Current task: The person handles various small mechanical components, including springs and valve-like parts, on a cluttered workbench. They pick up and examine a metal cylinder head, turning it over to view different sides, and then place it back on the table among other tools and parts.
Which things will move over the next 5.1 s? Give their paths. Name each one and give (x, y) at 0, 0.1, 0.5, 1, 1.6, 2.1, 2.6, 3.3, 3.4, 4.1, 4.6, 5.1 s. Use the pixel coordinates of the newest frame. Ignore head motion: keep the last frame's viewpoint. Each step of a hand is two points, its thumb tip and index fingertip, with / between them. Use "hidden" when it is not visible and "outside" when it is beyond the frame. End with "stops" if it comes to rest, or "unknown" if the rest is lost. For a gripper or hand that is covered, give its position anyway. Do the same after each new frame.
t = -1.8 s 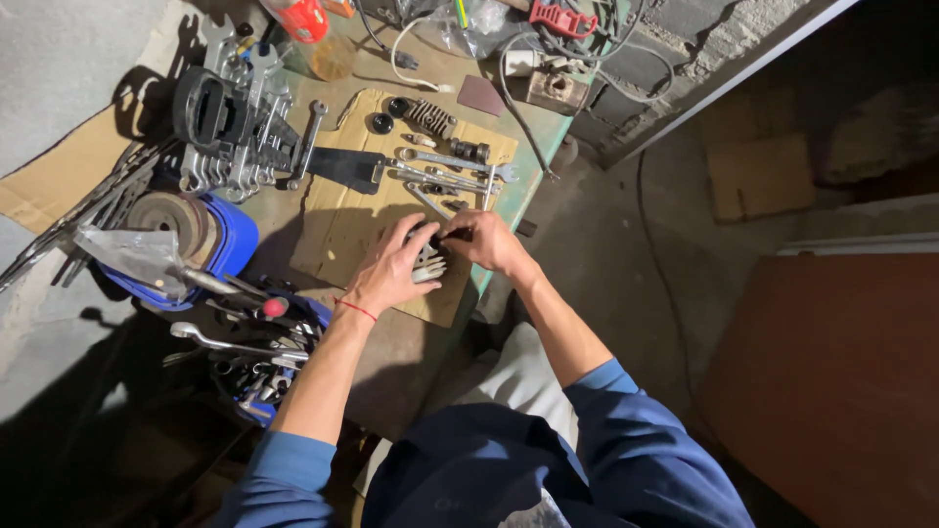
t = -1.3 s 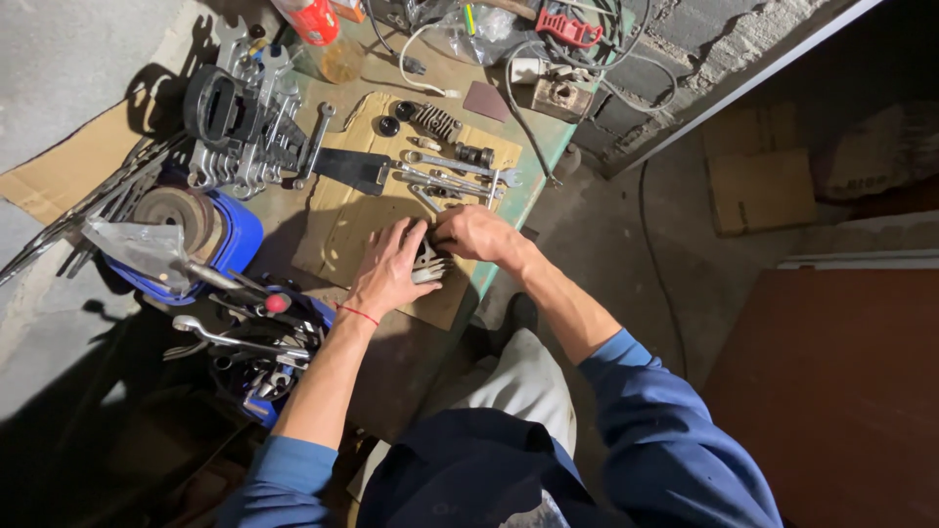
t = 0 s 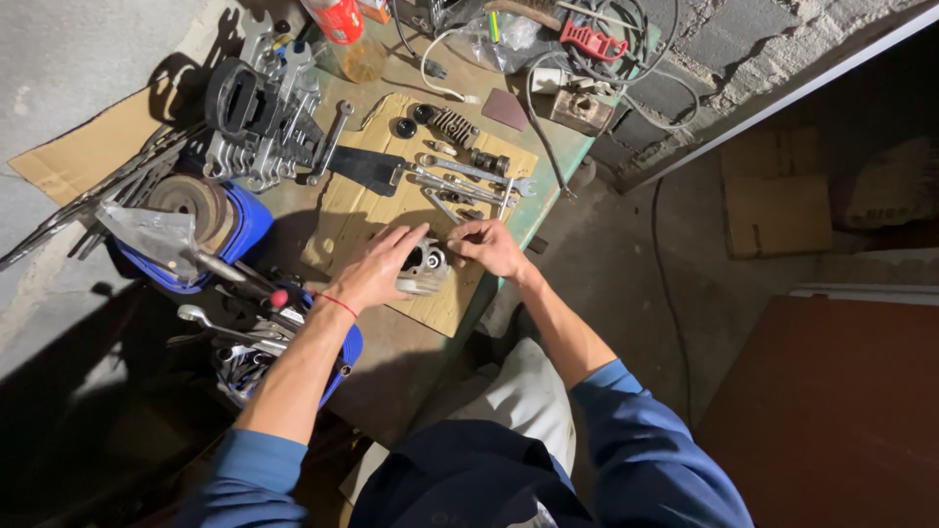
finned metal cylinder head: (417, 267) (412, 268) (404, 269) (383, 267) (396, 265) (400, 262) (395, 257) (395, 257) (395, 257) (411, 260) (409, 262) (401, 268)
T-handle socket wrench: (472, 191) (472, 191) (472, 191) (472, 191) (472, 191) (472, 191) (472, 191) (472, 191) (472, 191) (464, 163) (445, 235) (444, 245)
left hand: (415, 294)/(425, 226) (407, 295)/(423, 232) (420, 289)/(419, 236) (435, 233)/(434, 224) (399, 228)/(398, 216) (391, 236)/(397, 227) (415, 206)/(416, 210) (425, 186)/(426, 190) (424, 188)/(426, 191) (420, 295)/(404, 224) (445, 276)/(429, 234) (443, 256)/(437, 241)
right hand: (452, 245)/(448, 246) (456, 241)/(452, 243) (465, 231)/(471, 241) (448, 231)/(445, 234) (420, 268)/(427, 255) (419, 259)/(424, 241) (443, 240)/(447, 229) (510, 214)/(516, 213) (506, 206)/(513, 203) (488, 174)/(497, 166) (454, 215)/(462, 213) (447, 239)/(455, 232)

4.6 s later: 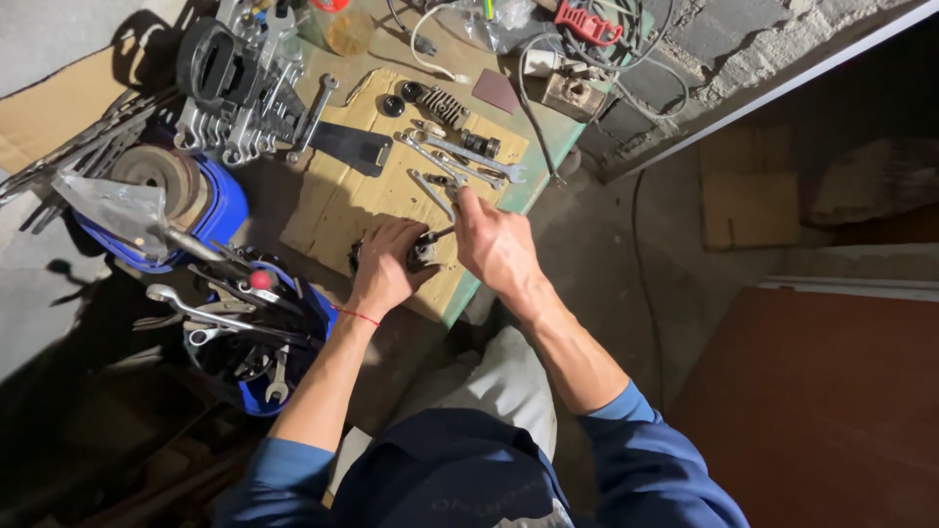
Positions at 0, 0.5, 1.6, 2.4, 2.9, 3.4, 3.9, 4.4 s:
T-handle socket wrench: (446, 230) (445, 241) (455, 232) (443, 238) (458, 229) (462, 229) (470, 235) (486, 221)
left hand: (441, 270)/(426, 226) (440, 249)/(434, 233) (439, 243)/(435, 244) (443, 246)/(441, 237) (440, 258)/(429, 209) (440, 261)/(428, 214) (437, 259)/(429, 215) (442, 264)/(427, 218)
right hand: (457, 209)/(466, 208) (449, 235)/(458, 228) (612, 124)/(639, 37) (423, 217)/(444, 206) (465, 226)/(461, 220) (490, 215)/(484, 214) (497, 223)/(499, 218) (518, 208)/(514, 212)

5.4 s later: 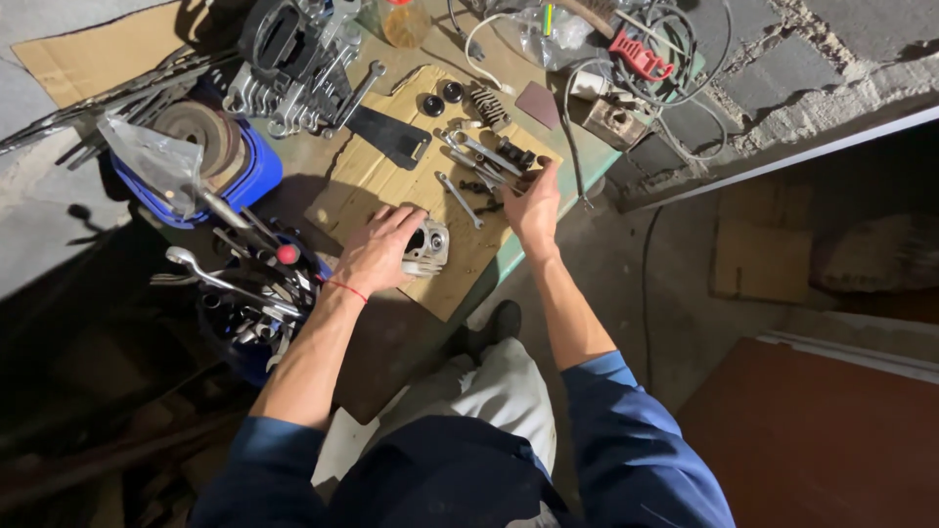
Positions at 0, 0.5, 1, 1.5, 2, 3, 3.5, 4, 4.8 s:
finned metal cylinder head: (420, 245) (421, 242) (425, 244) (426, 244) (428, 243) (350, 255) stops
tiny dark valve keepers: hidden hidden hidden hidden hidden (386, 249) (364, 263) (373, 270) (390, 283)
left hand: (414, 273)/(423, 217) (434, 238)/(427, 214) (421, 221)/(429, 214) (424, 224)/(429, 214) (426, 222)/(427, 211) (311, 208)/(395, 179) (275, 220)/(373, 172) (300, 211)/(396, 185) (290, 224)/(407, 172)
right hand: (501, 184)/(535, 160) (505, 196)/(532, 173) (444, 251)/(447, 237) (446, 249)/(446, 238) (448, 252)/(447, 236) (482, 199)/(484, 189) (443, 205)/(446, 198) (390, 243)/(389, 230) (408, 354)/(392, 290)

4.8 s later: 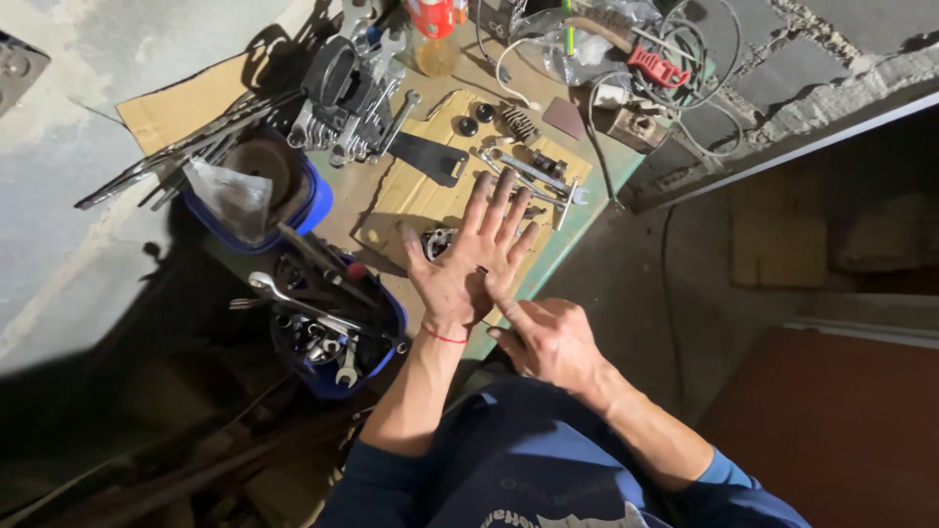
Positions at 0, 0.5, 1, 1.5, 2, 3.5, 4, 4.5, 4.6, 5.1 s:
finned metal cylinder head: (437, 243) (437, 243) (437, 243) (474, 259) (432, 250) (425, 263) stops
tiny dark valve keepers: (481, 271) (487, 270) (419, 257) (429, 281) (440, 281) hidden hidden hidden hidden hidden
left hand: (395, 222)/(490, 171) (404, 223)/(498, 174) (341, 216)/(419, 191) (358, 232)/(443, 219) (375, 229)/(465, 218) (384, 245)/(482, 210) (382, 254)/(475, 198) (381, 256)/(471, 195) (376, 254)/(469, 198) (392, 255)/(489, 210)
right hand: (498, 338)/(487, 277) (495, 341)/(487, 282) (509, 305)/(515, 301) (476, 255)/(482, 248) (482, 253)/(484, 253) (474, 278)/(470, 260) (481, 297)/(482, 279) (483, 302)/(484, 282) (494, 297)/(492, 279) (484, 294)/(485, 278)

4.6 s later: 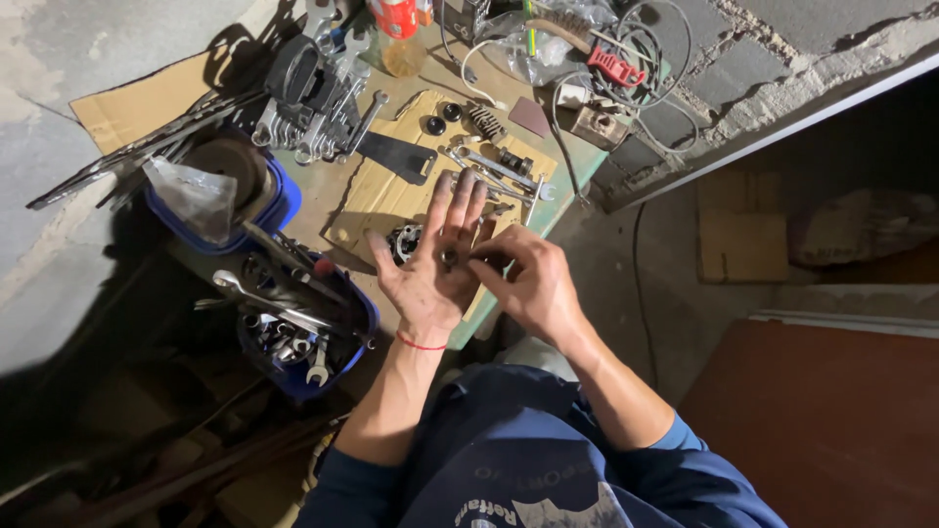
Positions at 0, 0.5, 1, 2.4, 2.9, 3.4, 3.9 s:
left hand: (358, 231)/(448, 174) (374, 230)/(468, 187) (406, 227)/(479, 198) (396, 226)/(459, 197) (386, 235)/(467, 203) (380, 234)/(459, 197) (389, 231)/(453, 198)
right hand: (476, 270)/(473, 252) (466, 269)/(467, 253) (465, 271)/(471, 256) (461, 281)/(458, 259) (459, 289)/(449, 258) (460, 277)/(451, 248) (464, 257)/(458, 248)

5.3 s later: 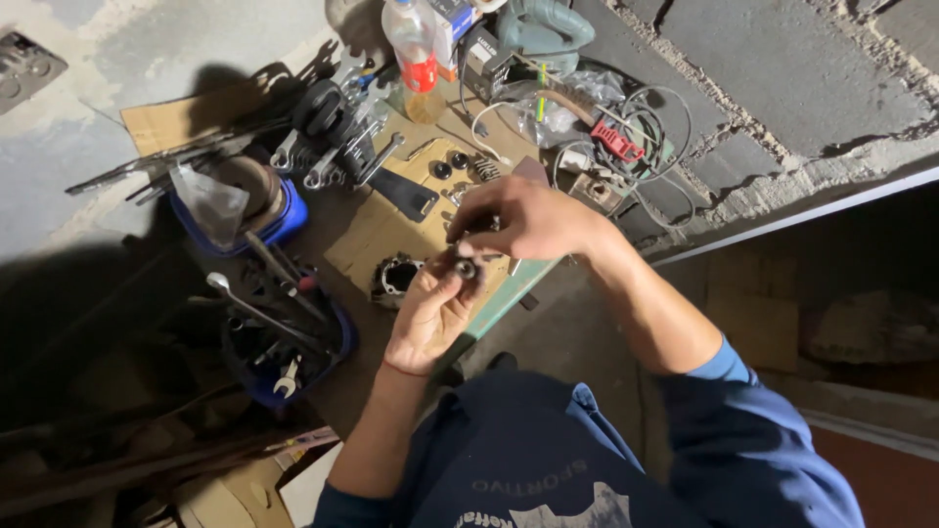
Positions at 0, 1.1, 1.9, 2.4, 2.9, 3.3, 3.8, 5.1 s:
round valve spring retainer: (465, 270) (451, 248) (459, 259) (473, 279) (476, 277) stops
left hand: (458, 277)/(468, 250) (449, 263)/(438, 241) (447, 269)/(456, 246) (459, 273)/(479, 259) (462, 274)/(479, 268) (466, 274)/(483, 266) (466, 274)/(481, 264) (463, 271)/(471, 255)
right hand: (464, 251)/(456, 239) (494, 356)/(488, 345) (516, 286)/(513, 278) (490, 274)/(482, 257) (490, 277)/(483, 262) (490, 280)/(482, 265) (491, 275)/(483, 246) (504, 279)/(471, 255)

